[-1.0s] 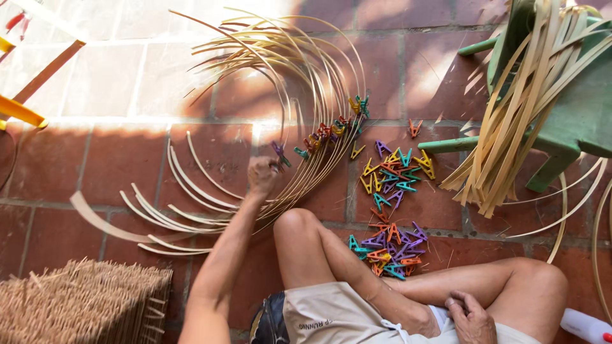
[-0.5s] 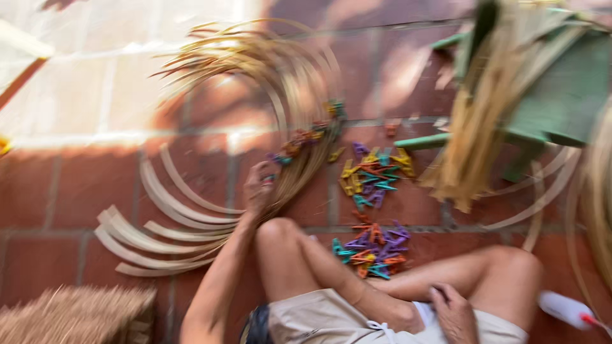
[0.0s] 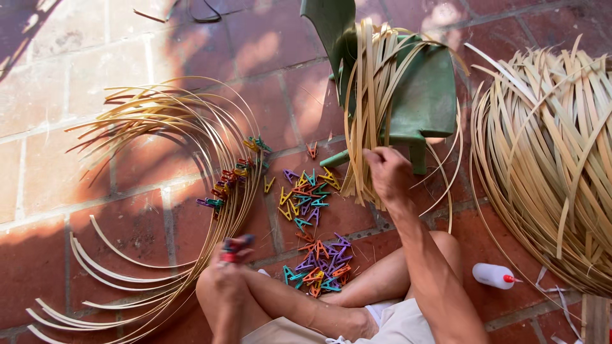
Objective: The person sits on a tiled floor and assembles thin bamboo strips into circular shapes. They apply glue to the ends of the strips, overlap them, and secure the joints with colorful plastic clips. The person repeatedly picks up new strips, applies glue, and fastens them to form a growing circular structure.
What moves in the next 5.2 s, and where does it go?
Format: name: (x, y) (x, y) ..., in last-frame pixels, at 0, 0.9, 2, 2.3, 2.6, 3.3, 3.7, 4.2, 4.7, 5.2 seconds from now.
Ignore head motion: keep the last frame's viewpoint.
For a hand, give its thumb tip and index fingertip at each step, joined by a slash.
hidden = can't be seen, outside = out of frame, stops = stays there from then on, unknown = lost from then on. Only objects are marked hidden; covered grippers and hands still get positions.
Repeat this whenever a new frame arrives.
long flat bamboo strip: (370, 105) (395, 91) (312, 117) (318, 152) (287, 188) (313, 175) (292, 172) (275, 177) (298, 182) (273, 209)
left hand: (229, 252)/(237, 239) (317, 230)/(324, 226) outside/(89, 5) (209, 334)/(208, 302) (265, 316)/(269, 305) (303, 298)/(301, 269) (298, 305)/(288, 274) (289, 303)/(280, 275) (298, 318)/(294, 291) (306, 299)/(291, 258)
right hand: (369, 154)/(372, 156) (395, 151)/(396, 149) (371, 282)/(375, 272) (337, 194)/(333, 177) (300, 231)/(295, 209) (321, 270)/(316, 249) (297, 201)/(293, 197) (279, 225)/(277, 219) (298, 285)/(294, 254) (298, 278)/(290, 250)

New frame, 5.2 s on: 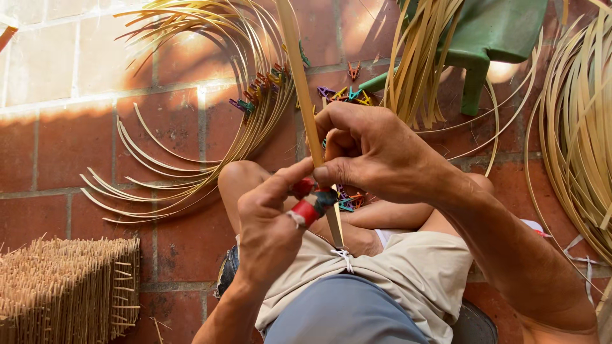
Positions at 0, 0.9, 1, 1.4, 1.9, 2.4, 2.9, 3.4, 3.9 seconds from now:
long flat bamboo strip: (304, 100) (343, 117) (342, 116) (342, 113) (362, 121) (375, 106) (380, 105) (378, 109) (355, 129)
white glue bottle with red nozzle: (532, 227) (532, 227) (532, 227) (511, 217) (412, 172) (278, 147) (304, 157) (452, 159) (510, 227)
left hand: (322, 203)/(315, 161) (347, 228)/(343, 192) (346, 227)/(344, 192) (349, 232)/(347, 193) (360, 243)/(363, 203) (376, 235)/(376, 195) (379, 235)/(378, 195) (373, 239)/(372, 198) (350, 247)/(351, 211)
right hand: (318, 176)/(315, 147) (510, 246)/(528, 248) (509, 245)/(547, 251) (515, 208)/(555, 210) (475, 240)/(506, 182) (451, 228)/(454, 177) (473, 237)/(459, 189) (495, 209)/(529, 165) (502, 236)/(537, 237)

